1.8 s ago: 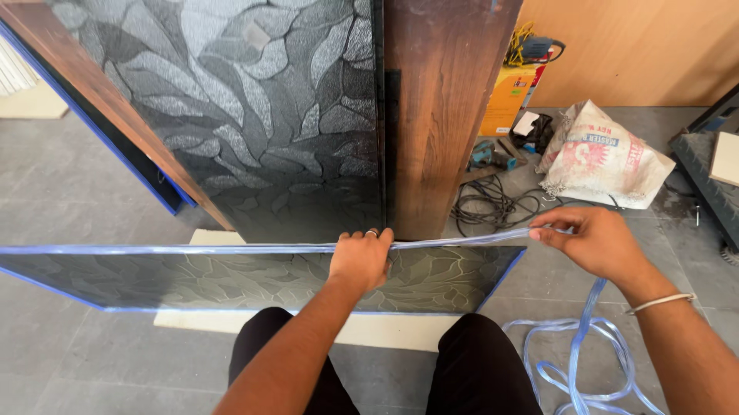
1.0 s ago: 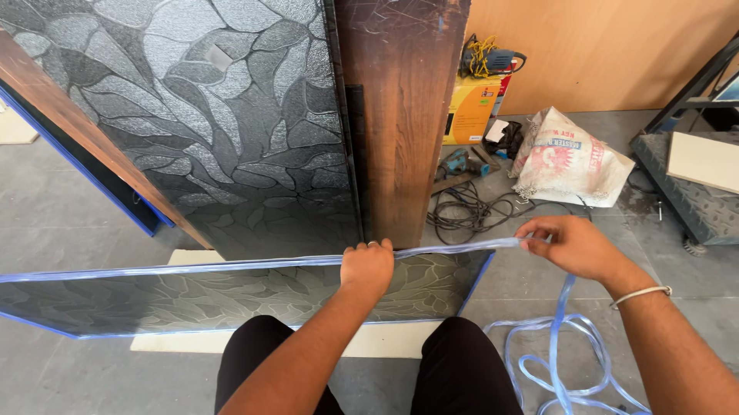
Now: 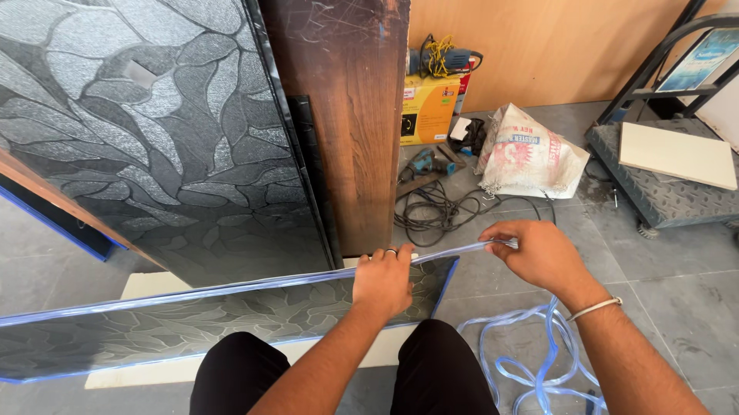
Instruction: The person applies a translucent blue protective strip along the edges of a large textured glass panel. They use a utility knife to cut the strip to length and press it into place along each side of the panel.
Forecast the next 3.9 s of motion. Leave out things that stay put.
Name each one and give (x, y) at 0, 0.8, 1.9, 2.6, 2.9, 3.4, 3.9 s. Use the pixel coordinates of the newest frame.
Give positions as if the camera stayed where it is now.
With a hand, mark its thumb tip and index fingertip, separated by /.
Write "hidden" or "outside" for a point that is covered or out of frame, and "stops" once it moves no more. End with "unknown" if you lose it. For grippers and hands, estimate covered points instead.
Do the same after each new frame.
textured glass panel with blue edging: (219, 320) (239, 319) (313, 297) (262, 311) (270, 312) stops
long translucent blue strip: (537, 352) (528, 342) (496, 296) (590, 389) (591, 394) (610, 405) (603, 402)
dark utility knife blade: hidden hidden outside (462, 390) (461, 375) (477, 281) (464, 271)
left hand: (410, 288)/(407, 249) (443, 269)/(447, 237) (462, 257)/(460, 246) (451, 268)/(447, 259) stops
right hand: (489, 248)/(483, 238) (491, 253)/(483, 245) outside (466, 397)/(466, 379) (459, 387)/(475, 382) (475, 293)/(484, 279) (463, 289)/(473, 282)

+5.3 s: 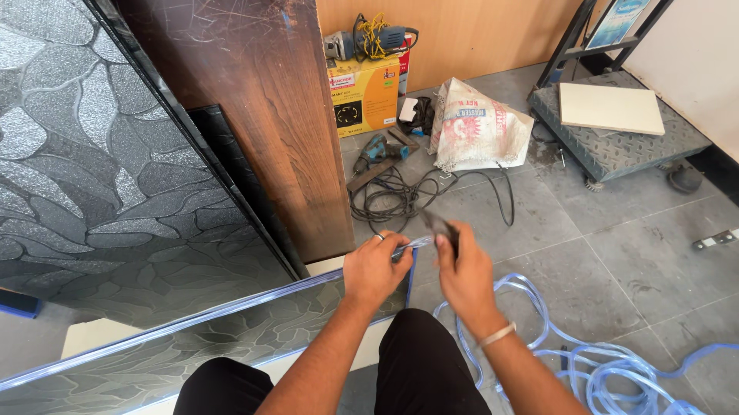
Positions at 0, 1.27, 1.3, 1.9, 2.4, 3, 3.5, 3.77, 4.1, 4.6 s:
dark utility knife blade: (441, 228) (419, 243) (420, 243) (436, 228) (426, 225) (424, 243) (426, 252) (421, 242) (419, 242) (425, 250)
right hand: (437, 240)/(443, 227) (423, 261)/(435, 251) (423, 260)/(435, 250) (424, 245)/(435, 208) (428, 239)/(433, 218) (430, 259)/(437, 247) (426, 264)/(437, 256) stops

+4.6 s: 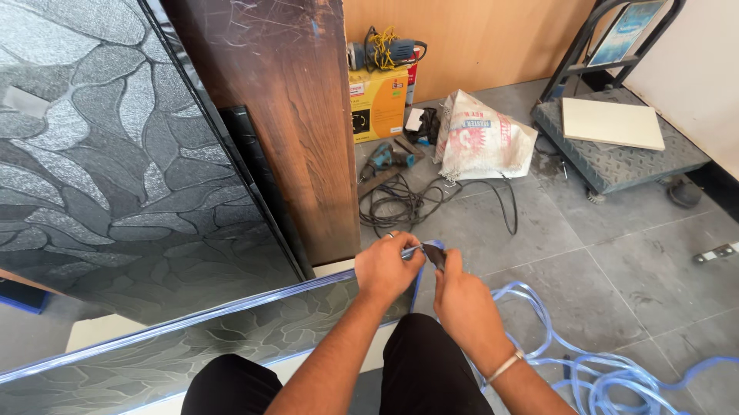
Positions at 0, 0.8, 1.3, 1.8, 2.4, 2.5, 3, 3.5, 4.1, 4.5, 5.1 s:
dark utility knife blade: (433, 255) (426, 246) (425, 244) (443, 242) (433, 254) (432, 254) (426, 258) (425, 260) (426, 257) (428, 263) (424, 248)
left hand: (419, 253)/(414, 246) (420, 252)/(414, 245) (419, 254)/(413, 246) (416, 253)/(410, 247) (416, 252)/(411, 245) (416, 250)/(411, 244) (420, 240)/(419, 244) stops
right hand: (432, 267)/(444, 257) (428, 262)/(440, 253) (425, 260)/(437, 251) (442, 256)/(453, 242) (436, 268)/(447, 256) (433, 268)/(446, 256) (418, 274)/(432, 261) (417, 275)/(431, 261) (418, 271)/(432, 258) stops

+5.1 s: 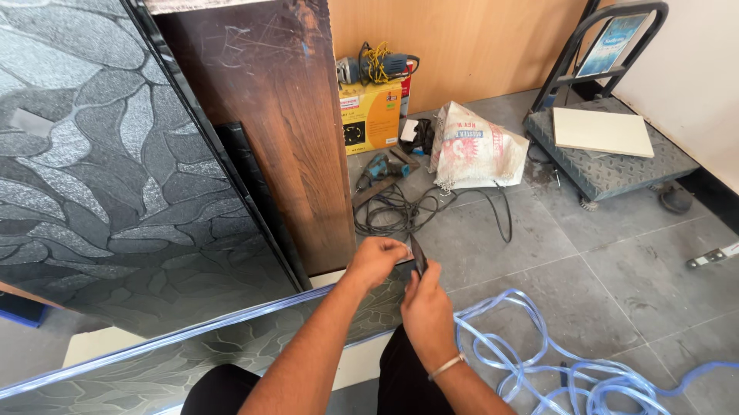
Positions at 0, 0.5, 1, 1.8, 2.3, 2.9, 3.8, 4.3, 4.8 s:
textured glass panel with blue edging: (222, 348) (222, 347) (220, 345) (222, 341) (222, 342) (227, 341) (302, 304) (202, 370) (206, 368)
dark utility knife blade: (418, 256) (422, 271) (417, 249) (425, 223) (536, 210) (479, 238) (427, 112) hidden hidden
left hand: (414, 244)/(416, 249) (417, 246)/(416, 247) (416, 247)/(417, 249) (413, 242)/(415, 243) (410, 258)/(405, 245) (387, 278)/(398, 249) (431, 265)/(422, 250) (428, 274)/(415, 255) (405, 288)/(404, 254)
right hand: (411, 276)/(425, 267) (413, 280)/(426, 266) (411, 263)/(425, 248) (413, 235)/(427, 208) (525, 215)/(549, 191) (468, 226)/(481, 214) (418, 106)/(422, 85) (331, 12)/outside (408, 254)/(406, 236)

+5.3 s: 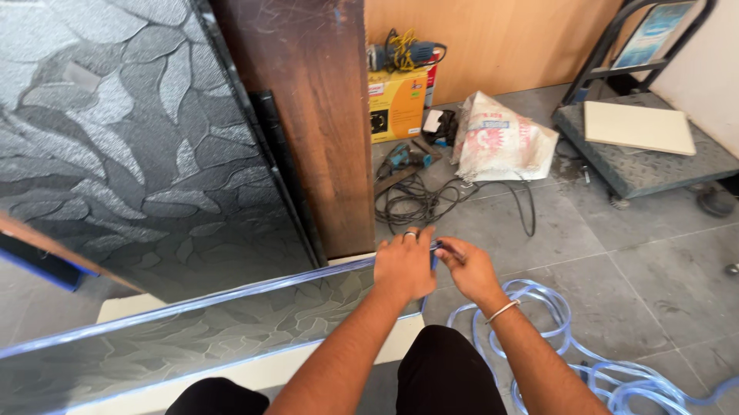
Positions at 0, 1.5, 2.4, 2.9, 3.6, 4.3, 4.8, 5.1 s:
textured glass panel with blue edging: (231, 331) (173, 156) outside outside outside outside outside outside
left hand: (430, 277)/(427, 229) (9, 303)/outside outside outside outside outside outside outside
right hand: (422, 238)/(422, 225) outside unknown

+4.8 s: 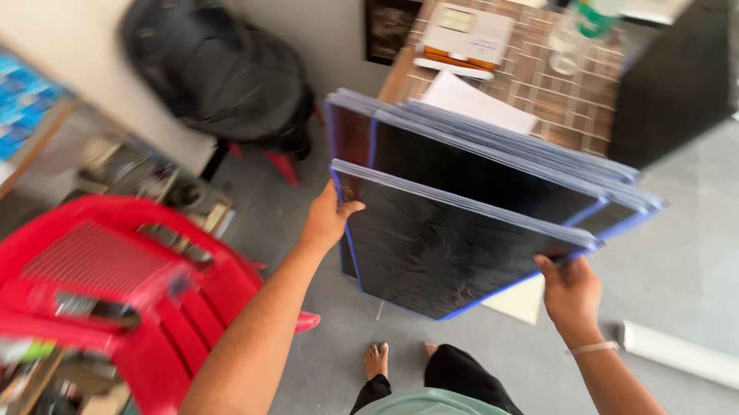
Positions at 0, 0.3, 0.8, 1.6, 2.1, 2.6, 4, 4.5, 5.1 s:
textured glass panel with blue edging: (439, 248) (454, 249) (459, 243) (455, 209) (455, 209) hidden hidden hidden hidden
long translucent blue strip: (644, 120) (644, 120) (644, 120) (644, 120) (644, 120) (644, 120) (644, 120) (664, 83) (654, 91)
left hand: (361, 203)/(348, 181) (389, 198)/(376, 183) (407, 180)/(385, 159) (594, 292)/(588, 286) outside outside (603, 154)/(580, 163) (583, 129)/(565, 131) (573, 138)/(572, 142)
right hand: (539, 260)/(549, 260) (561, 255)/(573, 251) (570, 230)/(608, 235) (713, 266)/(696, 266) outside outside (618, 129)/(614, 137) (592, 129)/(593, 124) (586, 134)/(582, 120)

